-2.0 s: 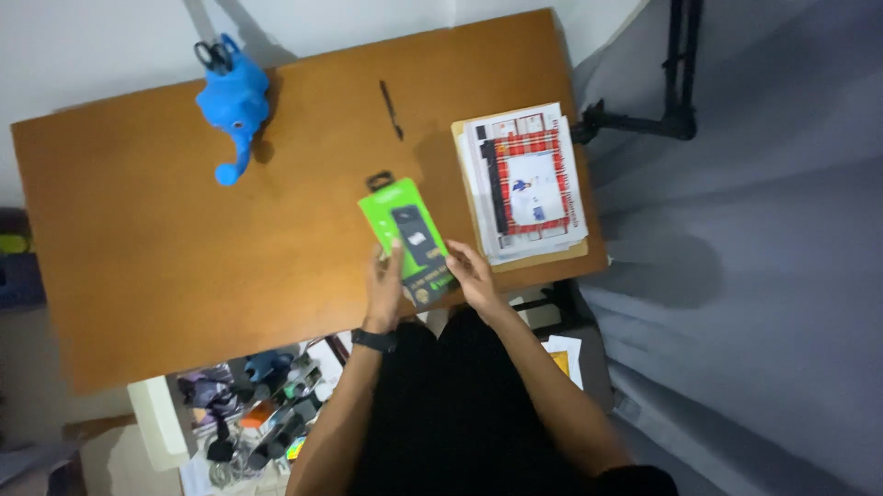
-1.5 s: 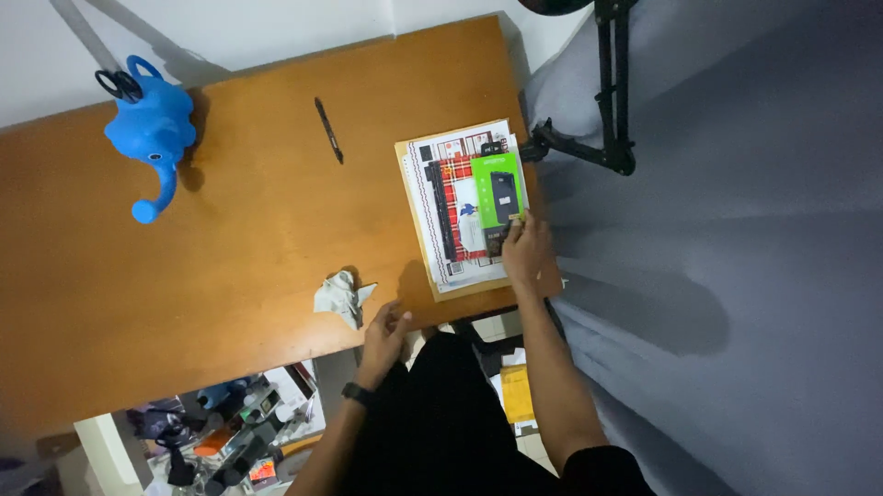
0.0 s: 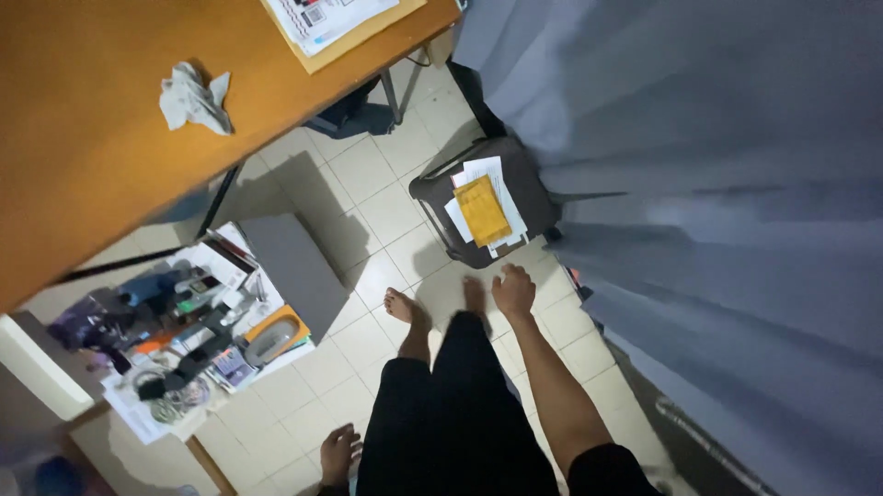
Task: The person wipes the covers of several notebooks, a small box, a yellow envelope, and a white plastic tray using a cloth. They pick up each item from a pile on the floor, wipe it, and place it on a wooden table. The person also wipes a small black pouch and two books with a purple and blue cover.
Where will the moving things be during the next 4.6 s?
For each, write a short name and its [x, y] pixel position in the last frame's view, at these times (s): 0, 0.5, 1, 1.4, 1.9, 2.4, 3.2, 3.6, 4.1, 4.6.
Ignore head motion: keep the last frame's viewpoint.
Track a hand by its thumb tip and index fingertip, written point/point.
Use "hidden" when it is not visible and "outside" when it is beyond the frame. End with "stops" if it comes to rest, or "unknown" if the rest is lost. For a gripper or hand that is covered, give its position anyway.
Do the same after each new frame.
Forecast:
light grey cloth: [195, 99] [195, 99] [195, 99] [195, 99] [197, 99] [114, 175] [197, 41] [193, 105] [226, 87] [226, 87]
yellow envelope: [481, 211] [482, 208] [482, 225] [367, 330] [171, 297] [142, 242] [71, 88] outside outside outside
right hand: [495, 277]/[502, 267] [481, 232]/[504, 215] [490, 233]/[497, 233] [398, 331]/[403, 322] [190, 133]/[177, 102] [90, 200]/[57, 178] [101, 25]/[127, 32] [177, 90]/[112, 42] outside outside

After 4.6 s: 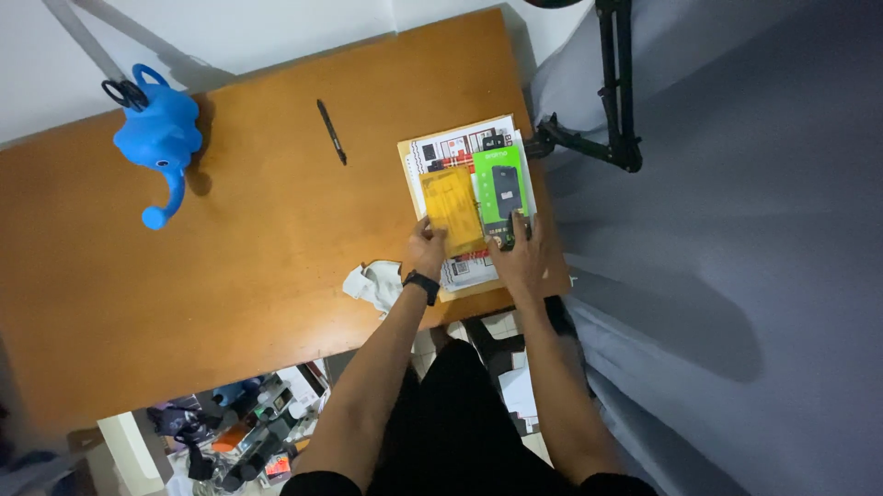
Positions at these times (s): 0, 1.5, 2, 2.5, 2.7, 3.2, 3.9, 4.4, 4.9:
light grey cloth: [374, 284] [374, 284] [374, 284] [374, 284] [374, 284] [374, 284] [259, 399] [298, 422] [276, 335]
small square white paper: [524, 419] [524, 419] [525, 399] [525, 401] [520, 426] outside [243, 436] [253, 382] [289, 315]
left hand: [444, 227]/[431, 218] outside unknown
right hand: [490, 241]/[516, 211] [520, 424]/[534, 422] [512, 399]/[540, 386] [525, 394]/[537, 393] [526, 411]/[531, 410] [414, 432]/[419, 419] [309, 379]/[293, 375] [305, 342]/[317, 334] [350, 314]/[317, 296]

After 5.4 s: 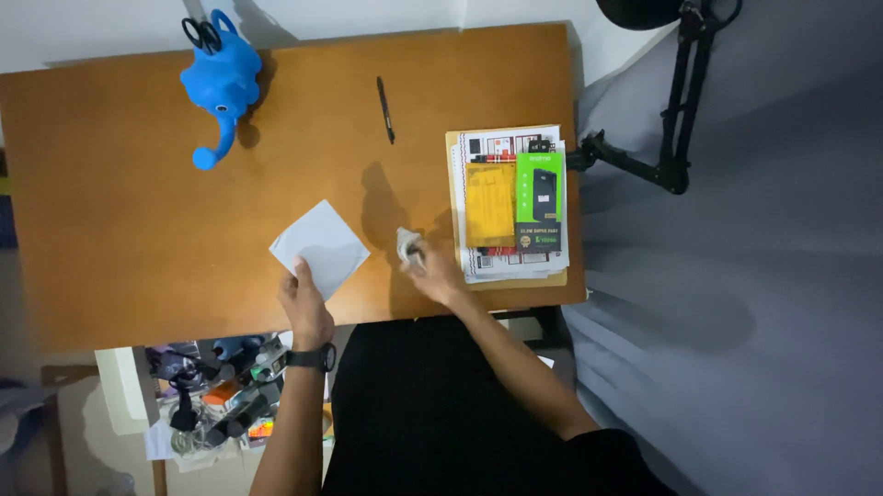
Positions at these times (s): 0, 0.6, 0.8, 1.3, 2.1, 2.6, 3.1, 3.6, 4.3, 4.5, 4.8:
yellow envelope: [490, 204] [500, 184] [511, 179] [503, 184] [498, 182] [496, 183] [509, 176] [480, 185] [483, 183] [488, 196] [488, 196]
small square white paper: [319, 249] [408, 215] [445, 202] [472, 200] [444, 191] [439, 191] [469, 194] [453, 189] [459, 196] stops
left hand: [300, 254]/[310, 257] [399, 212]/[398, 216] [438, 195]/[436, 199] [460, 196]/[460, 195] [425, 190]/[421, 187] [421, 192]/[418, 191] [456, 192]/[452, 190] [457, 211]/[453, 198] [461, 211]/[454, 193] [433, 246]/[433, 236] [381, 360]/[382, 358]
right hand: [401, 259]/[414, 254] [486, 217]/[498, 190] [507, 214]/[514, 192] [493, 216]/[498, 198] [486, 220]/[485, 187] [477, 215]/[490, 188] [491, 225]/[497, 179] [464, 229]/[475, 198] [480, 227]/[492, 212] [473, 286]/[471, 277] [471, 385]/[473, 381]

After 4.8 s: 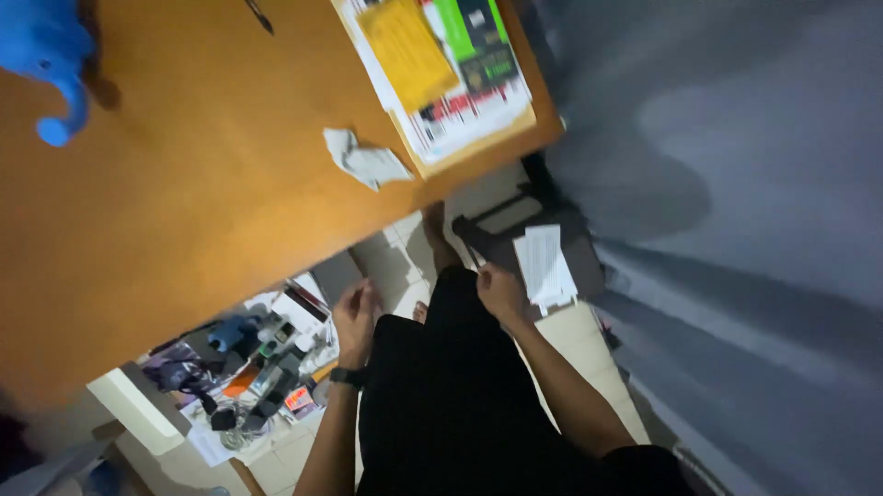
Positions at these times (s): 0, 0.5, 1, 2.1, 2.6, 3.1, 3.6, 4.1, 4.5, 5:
light grey cloth: [366, 160] [366, 160] [366, 160] [366, 160] [348, 152] [249, 266] [329, 268] [207, 153] [330, 192] [337, 193]
folded white printed paper: [548, 262] [548, 262] [542, 257] [474, 389] [325, 332] [283, 258] [214, 207] [265, 181] [228, 203] [315, 138]
left hand: [369, 287]/[372, 286] [397, 422]/[399, 420] [434, 447]/[435, 447] [473, 402]/[468, 377] [300, 326]/[310, 313] [233, 254]/[263, 241] [146, 198]/[195, 188] [192, 172]/[225, 163] [161, 181]/[197, 200] [289, 120]/[300, 120]
right hand: [480, 281]/[481, 277] [535, 312]/[537, 312] [528, 278]/[560, 278] [501, 390]/[500, 376] [349, 203]/[340, 172] [248, 285]/[225, 282] [185, 235]/[212, 228] [177, 192]/[136, 178] [283, 198]/[289, 181] [359, 147]/[357, 121]

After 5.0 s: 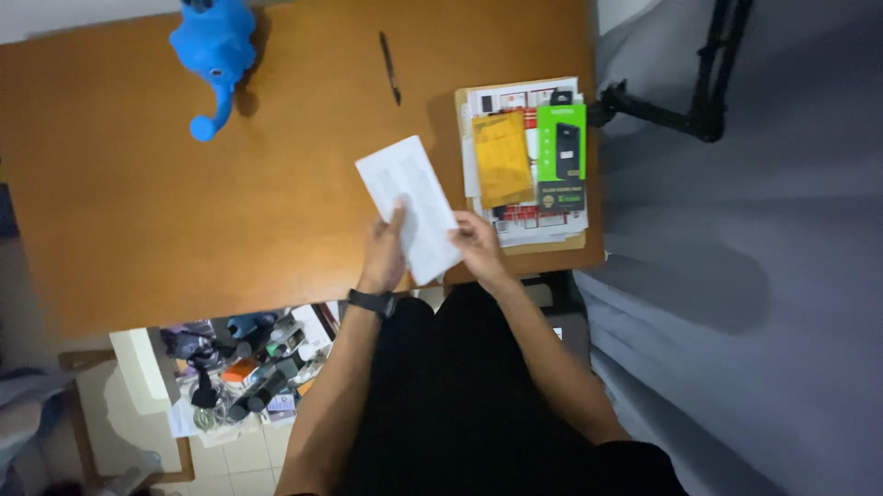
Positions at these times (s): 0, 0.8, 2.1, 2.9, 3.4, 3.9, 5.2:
light grey cloth: [404, 250] [409, 250] [409, 250] [409, 250] [399, 250] [400, 226] [406, 236]
folded white printed paper: [411, 209] [547, 151] stops
white card with red edges: [541, 360] [541, 360] [537, 358] [403, 416] [335, 348] [363, 327] [299, 254]
left hand: [404, 199]/[408, 196] [410, 343]/[408, 334] outside [396, 432]/[403, 409] [308, 350]/[323, 331] [329, 318]/[347, 303] [284, 265]/[297, 264]
right hand: [445, 231]/[450, 209] [590, 271]/[595, 265] [539, 380]/[549, 380] [442, 389]/[445, 379] [403, 268]/[395, 256] [394, 244]/[384, 231] [385, 256]/[396, 239]

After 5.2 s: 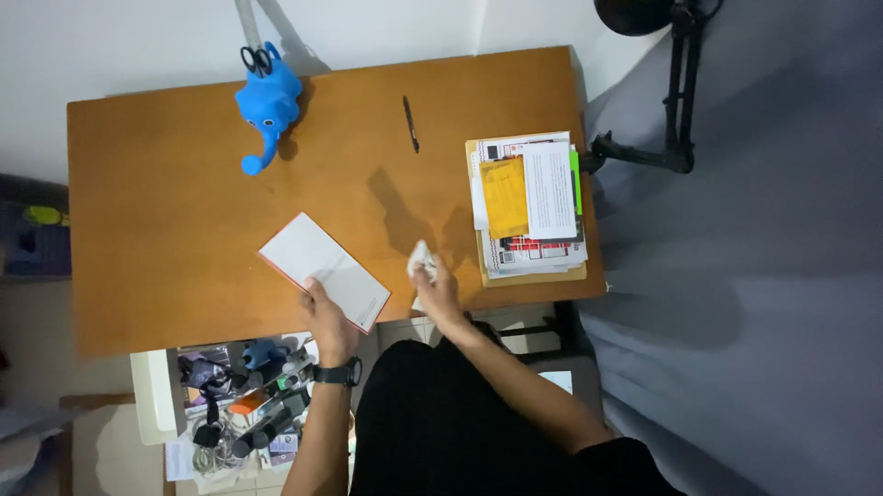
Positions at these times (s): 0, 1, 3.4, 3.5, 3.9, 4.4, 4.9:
light grey cloth: [421, 262] [420, 283] [420, 283] [420, 283] [420, 283] [420, 283] [410, 279]
white card with red edges: [324, 271] [529, 190] hidden hidden [544, 190] stops
pale blue paper slip: [556, 382] [556, 382] [541, 398] [546, 404] [485, 448] [376, 443] [381, 371]
left hand: [311, 278]/[321, 281] [405, 285]/[401, 276] unknown
right hand: [403, 274]/[413, 260] [545, 220]/[549, 207] [554, 431]/[563, 433] [558, 435]/[563, 439] outside [432, 417]/[435, 412] [422, 297]/[416, 289]

